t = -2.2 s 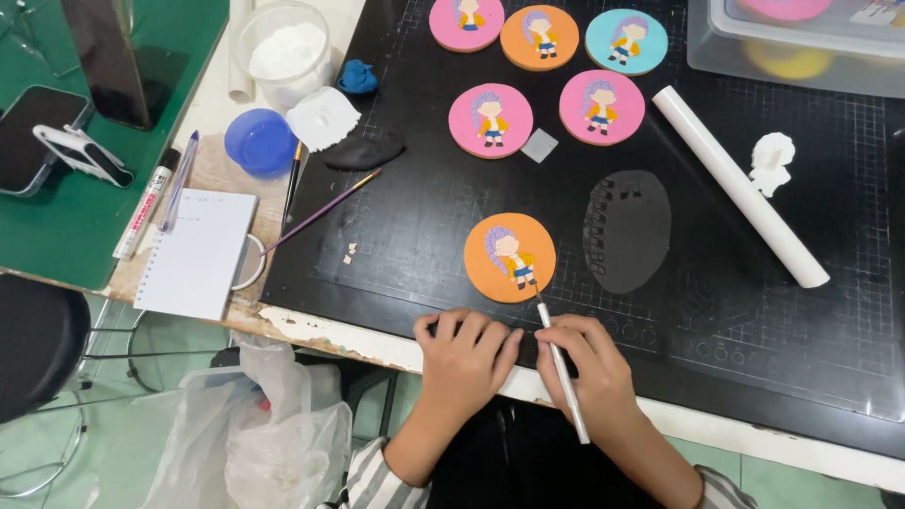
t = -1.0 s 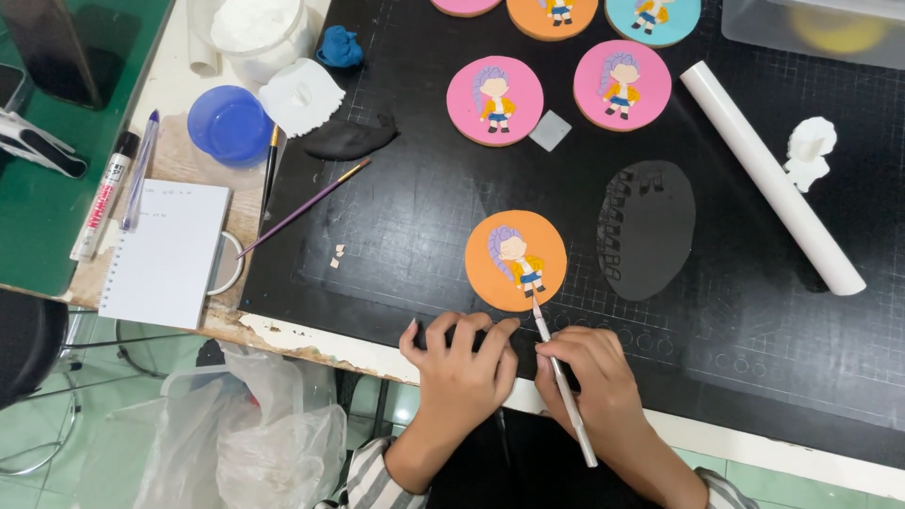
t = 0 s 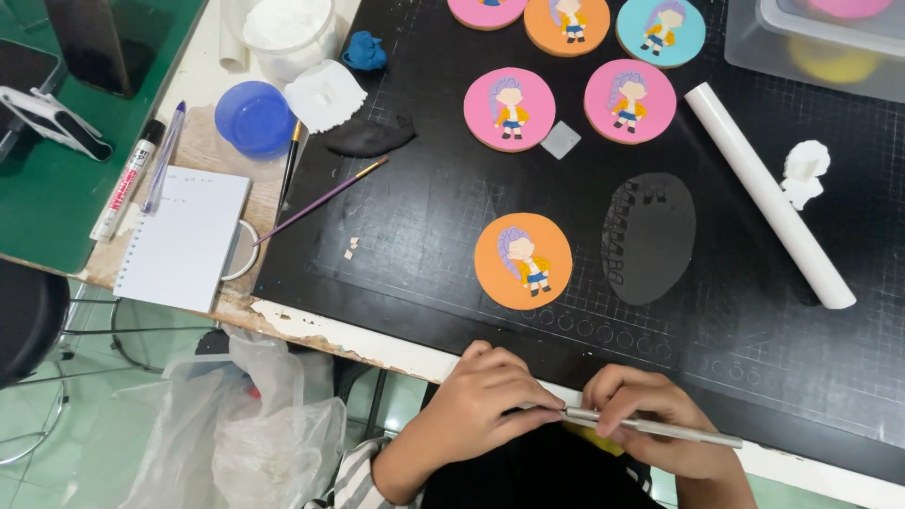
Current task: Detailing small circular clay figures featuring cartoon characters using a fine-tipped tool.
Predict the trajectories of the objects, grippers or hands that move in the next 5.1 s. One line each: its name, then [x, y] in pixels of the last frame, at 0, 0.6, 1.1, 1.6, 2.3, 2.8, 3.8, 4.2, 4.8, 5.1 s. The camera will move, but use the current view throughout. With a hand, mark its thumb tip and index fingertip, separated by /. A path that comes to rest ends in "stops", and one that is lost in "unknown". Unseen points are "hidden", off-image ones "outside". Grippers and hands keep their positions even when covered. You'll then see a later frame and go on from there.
silver craft knife: [643, 426] [653, 408] [664, 404] [618, 394] [626, 359] [607, 352] [607, 349] [607, 346] [621, 346] [623, 346]
left hand: [557, 414]/[559, 407] [530, 394]/[521, 384] [480, 307]/[480, 303] [491, 304]/[475, 306] [535, 316]/[516, 299] [541, 315]/[522, 290] [543, 319]/[531, 292] [542, 319]/[525, 298] [549, 319]/[535, 283] [548, 318]/[530, 274]
right hand: [604, 425]/[599, 437] [619, 409]/[612, 419] [626, 400]/[615, 404] [596, 392]/[587, 391] [599, 338]/[588, 335] [586, 341]/[577, 335] [593, 339]/[582, 336] [595, 339]/[585, 334] [610, 336]/[597, 335] [610, 334]/[595, 335]

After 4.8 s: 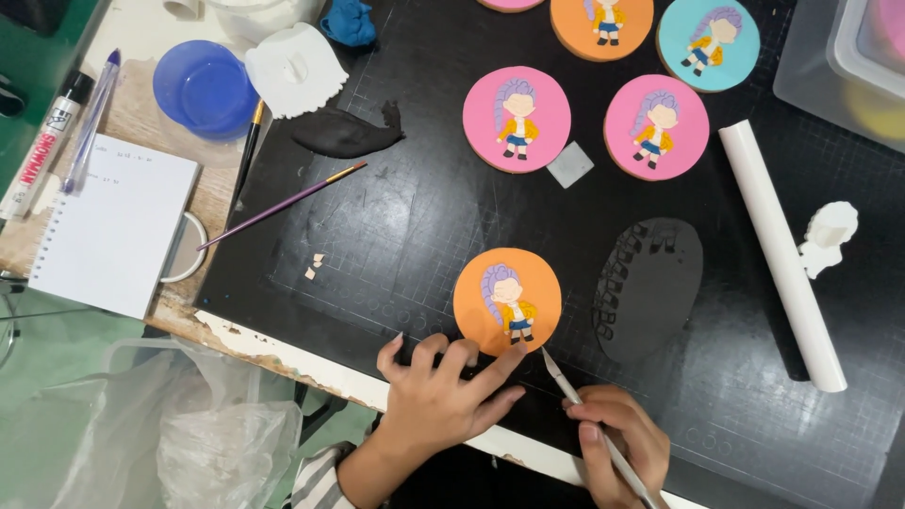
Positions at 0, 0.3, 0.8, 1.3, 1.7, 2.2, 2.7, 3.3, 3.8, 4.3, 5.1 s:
silver craft knife: [597, 433] [599, 433] [600, 430] [603, 428] [605, 423] [608, 425] [590, 428] [594, 427] [579, 435] [563, 433] [618, 488]
left hand: [524, 385]/[514, 344] [523, 386]/[510, 334] [522, 385]/[506, 332] [523, 383]/[510, 335] [520, 380]/[510, 333] [517, 378]/[497, 335] [516, 375]/[498, 341] [520, 372]/[514, 326] [519, 378]/[510, 347] [517, 375]/[514, 343] [521, 430]/[521, 423]
right hand: [587, 421]/[572, 411] [587, 418]/[570, 412] [588, 415]/[571, 407] [591, 414]/[573, 404] [596, 414]/[579, 396] [596, 418]/[581, 397] [572, 405]/[558, 399] [578, 408]/[565, 398] [559, 414]/[553, 402] [537, 418]/[542, 399] [583, 475]/[572, 479]

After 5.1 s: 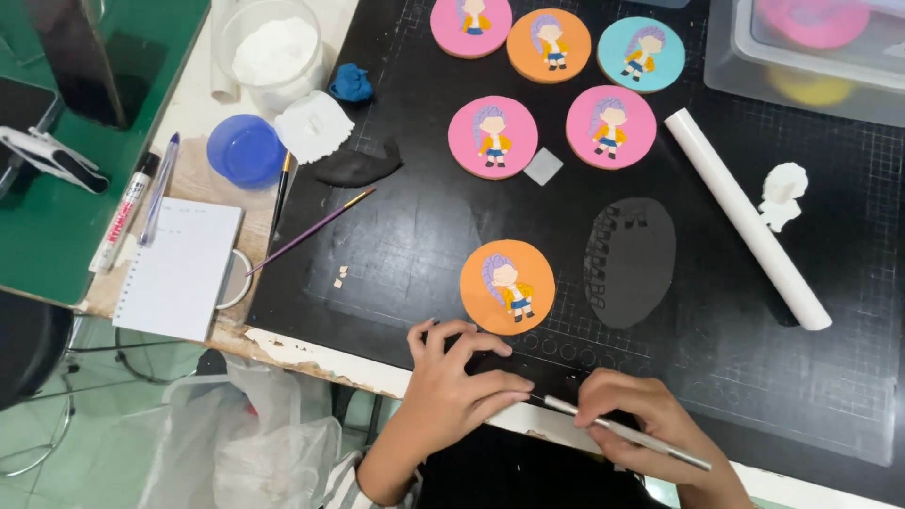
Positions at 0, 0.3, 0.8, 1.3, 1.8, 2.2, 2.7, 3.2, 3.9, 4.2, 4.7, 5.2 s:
silver craft knife: [618, 430] [609, 407] [560, 407] [559, 406] [559, 404] [565, 407] [563, 408] [562, 405] [567, 402] [567, 402] [585, 393] [728, 365]
left hand: [526, 392]/[525, 387] [501, 365]/[498, 360] [468, 366]/[465, 372] [464, 370]/[464, 375] [462, 371]/[463, 376] [463, 370]/[464, 376] [463, 370]/[464, 376] [464, 368]/[463, 374] [474, 362]/[464, 369] [473, 362]/[463, 369] [495, 354]/[466, 346] [542, 341]/[511, 276]
right hand: [586, 425]/[576, 428] [588, 386]/[577, 382] [542, 394]/[540, 381] [541, 391]/[539, 380] [543, 389]/[538, 379] [546, 391]/[541, 383] [544, 393]/[539, 384] [545, 390]/[539, 380] [551, 385]/[544, 374] [550, 383]/[545, 374] [567, 383]/[563, 369] [709, 363]/[708, 338]

